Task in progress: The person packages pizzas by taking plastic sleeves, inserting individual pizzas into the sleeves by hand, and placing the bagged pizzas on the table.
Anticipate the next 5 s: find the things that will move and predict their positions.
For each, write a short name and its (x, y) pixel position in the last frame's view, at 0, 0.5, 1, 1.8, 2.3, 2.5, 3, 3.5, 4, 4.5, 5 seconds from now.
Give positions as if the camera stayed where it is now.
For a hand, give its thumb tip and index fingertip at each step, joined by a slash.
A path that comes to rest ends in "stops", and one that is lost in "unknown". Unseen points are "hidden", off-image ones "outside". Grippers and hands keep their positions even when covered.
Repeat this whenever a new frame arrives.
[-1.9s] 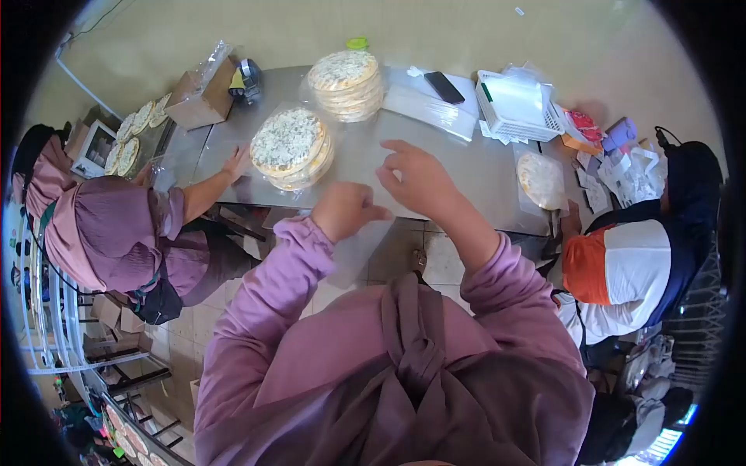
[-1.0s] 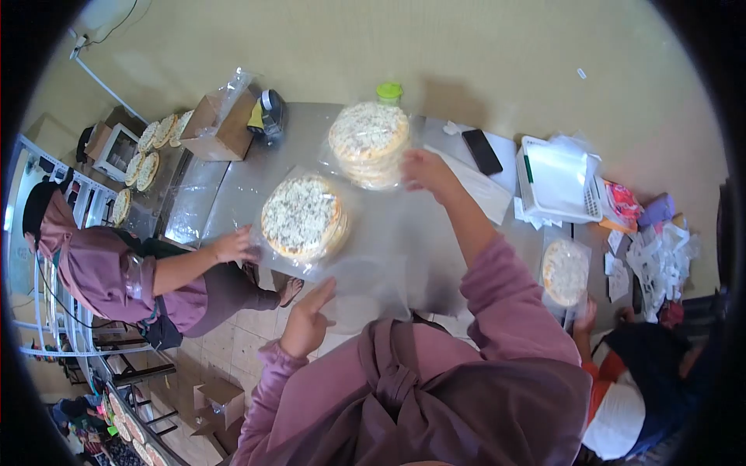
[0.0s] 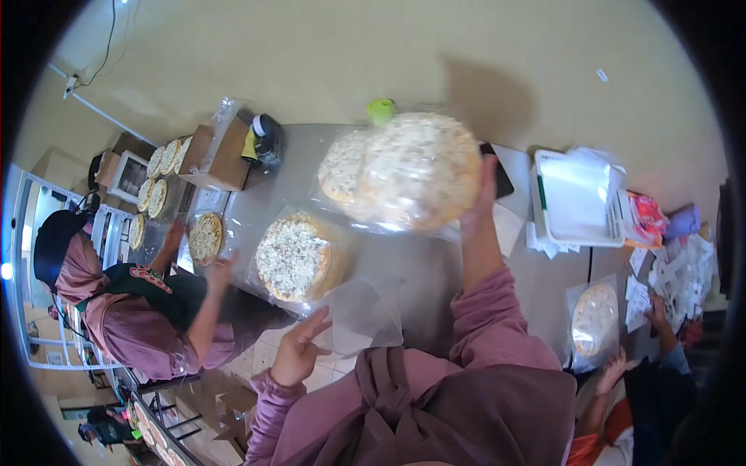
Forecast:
cheese pizza: (420, 170) (510, 353) (447, 390) (474, 343) (455, 340) (441, 338) (604, 318) stops
clear plastic sleeve: (361, 317) (425, 280) (449, 308) (469, 326) (451, 334) (438, 335) (604, 319) stops
clear plastic sleeve: hidden hidden hidden hidden hidden hidden hidden (584, 199) (572, 201) (562, 260) (537, 325)
left hand: (311, 351)/(327, 311) (379, 321)/(403, 286) (442, 337)/(479, 326) (438, 375)/(434, 374) (436, 400)/(430, 399) (437, 410)/(436, 405) (497, 327)/(504, 322) (545, 245)/(555, 251) (534, 243)/(536, 246) (533, 246)/(529, 249) (536, 306)/(535, 291)
right hand: (483, 158)/(451, 143) (550, 357)/(537, 330) (485, 388)/(465, 377) (501, 354)/(494, 335) (481, 362)/(469, 346) (467, 355)/(453, 343) (586, 355)/(601, 351) (572, 222)/(588, 200) (561, 223)/(559, 225) (540, 285)/(540, 276) (549, 329)/(540, 321)

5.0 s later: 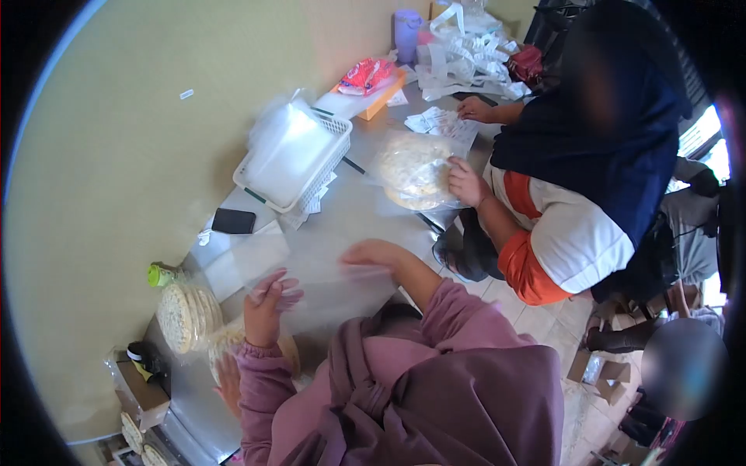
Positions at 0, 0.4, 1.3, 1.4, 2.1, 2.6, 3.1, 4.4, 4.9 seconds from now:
cheese pizza: (176, 316) (176, 316) (176, 316) (176, 316) (176, 316) (176, 316) (175, 319) (381, 281) (380, 290)
clear plastic sleeve: (321, 274) (304, 352) (303, 455) (300, 453) outside outside outside (222, 300) (357, 290)
left hand: (275, 279)/(280, 267) (284, 371)/(244, 351) outside/(280, 459) (281, 465)/(274, 459) outside outside outside (201, 356)/(178, 327) (339, 311)/(346, 279)
right hand: (346, 258)/(341, 260) (345, 339)/(349, 339) (285, 451)/(296, 435) (281, 456)/(292, 442) (230, 464)/(231, 459) (171, 325)/(173, 302) (170, 312)/(178, 298) (407, 254)/(379, 245) unknown

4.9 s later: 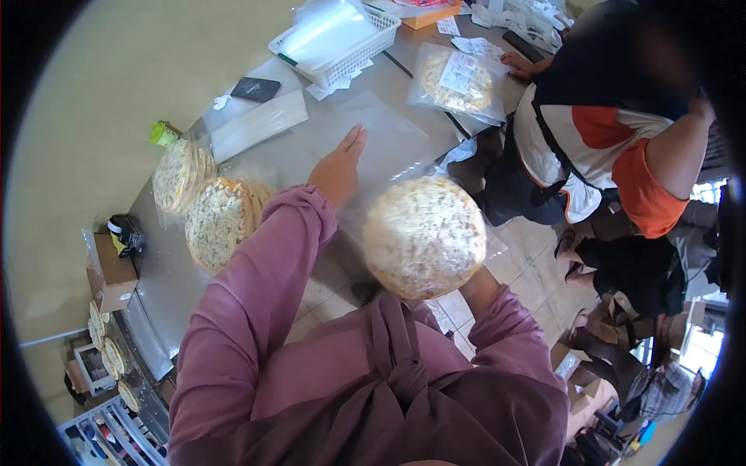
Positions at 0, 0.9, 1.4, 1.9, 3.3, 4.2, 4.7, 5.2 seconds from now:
cheese pizza: (396, 158) (387, 181) (374, 177) (413, 118) (459, 76) stops
clear plastic sleeve: (373, 146) (367, 158) (369, 175) (409, 118) (457, 78) stops
clear plastic sleeve: hidden hidden hidden hidden (325, 38) (199, 174) (268, 173) (258, 189)
left hand: (346, 167)/(364, 132) (344, 206)/(338, 203) (372, 229)/(364, 227) (410, 188)/(404, 185) (328, 126)/(329, 130) (140, 210)/(151, 212) (169, 259)/(137, 245) (217, 243)/(208, 230)

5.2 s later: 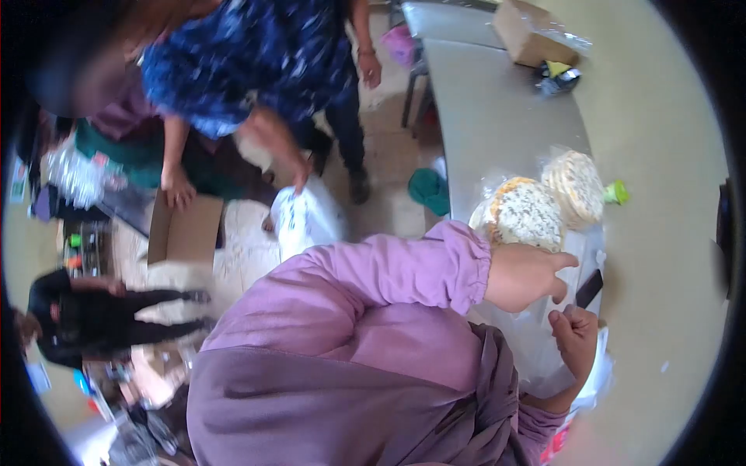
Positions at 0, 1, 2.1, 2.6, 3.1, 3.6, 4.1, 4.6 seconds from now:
clear plastic sleeve: (539, 344) (311, 345) (279, 308) (256, 322) (269, 345) (282, 362) (284, 361) (293, 368)
left hand: (538, 295)/(551, 294) (272, 336)/(291, 326) (239, 309)/(256, 302) (248, 309)/(251, 313) (268, 336)/(269, 340) (285, 354)/(286, 357) stops
right hand: (550, 317)/(560, 333) (341, 350)/(345, 347) (400, 333)/(415, 331) (408, 325)/(422, 321) (378, 345)/(385, 343) (351, 363)/(349, 360) (351, 375)/(347, 375) (349, 366)/(345, 364)

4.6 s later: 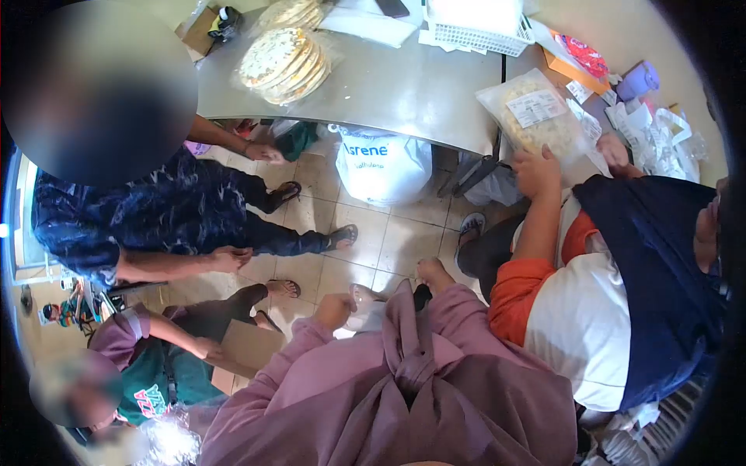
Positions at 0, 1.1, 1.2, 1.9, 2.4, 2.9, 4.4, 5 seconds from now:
clear plastic sleeve: (367, 312) (301, 255) (304, 258) (291, 227) (296, 200) (292, 181) hidden (286, 244)
left hand: (348, 308)/(353, 310) (280, 294)/(284, 273) (283, 294)/(288, 274) (293, 272)/(288, 252) (303, 241)/(300, 224) (293, 229)/(292, 209) (281, 248)/(277, 234) (302, 266)/(293, 249)
right hand: (419, 264)/(419, 268) (381, 129)/(390, 104) (381, 129)/(390, 101) (386, 134)/(397, 105) (385, 135)/(396, 105) (385, 131)/(395, 100) (313, 153)/(315, 126) (291, 242)/(287, 243)

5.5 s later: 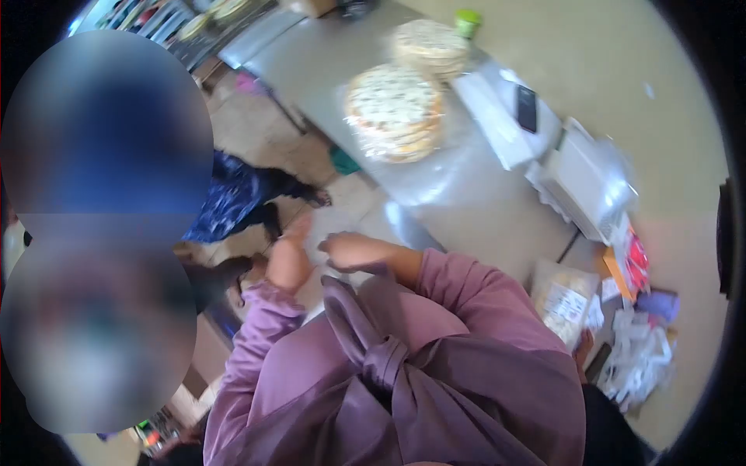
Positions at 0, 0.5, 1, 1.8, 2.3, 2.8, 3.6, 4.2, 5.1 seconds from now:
cheese pizza: (431, 41) (431, 41) (431, 41) (430, 38) (436, 35) (434, 70) (422, 182) (499, 260) (562, 289)
clear plastic sleeve: (350, 239) (344, 235) (310, 203) (263, 112) outside (418, 27) (437, 96) (480, 235) (558, 294)
left hand: (301, 248)/(312, 217) (294, 252)/(297, 220) (250, 230)/(256, 192) (207, 146)/(204, 114) (223, 30)/(210, 2) (371, 10)/outside (370, 110)/(425, 113) (458, 253)/(454, 248) (480, 267)/(480, 262)
right hand: (331, 262)/(326, 251) (421, 131)/(424, 126) (435, 136)/(449, 131) (444, 38)/(453, 49) (454, 31)/(452, 30) unknown

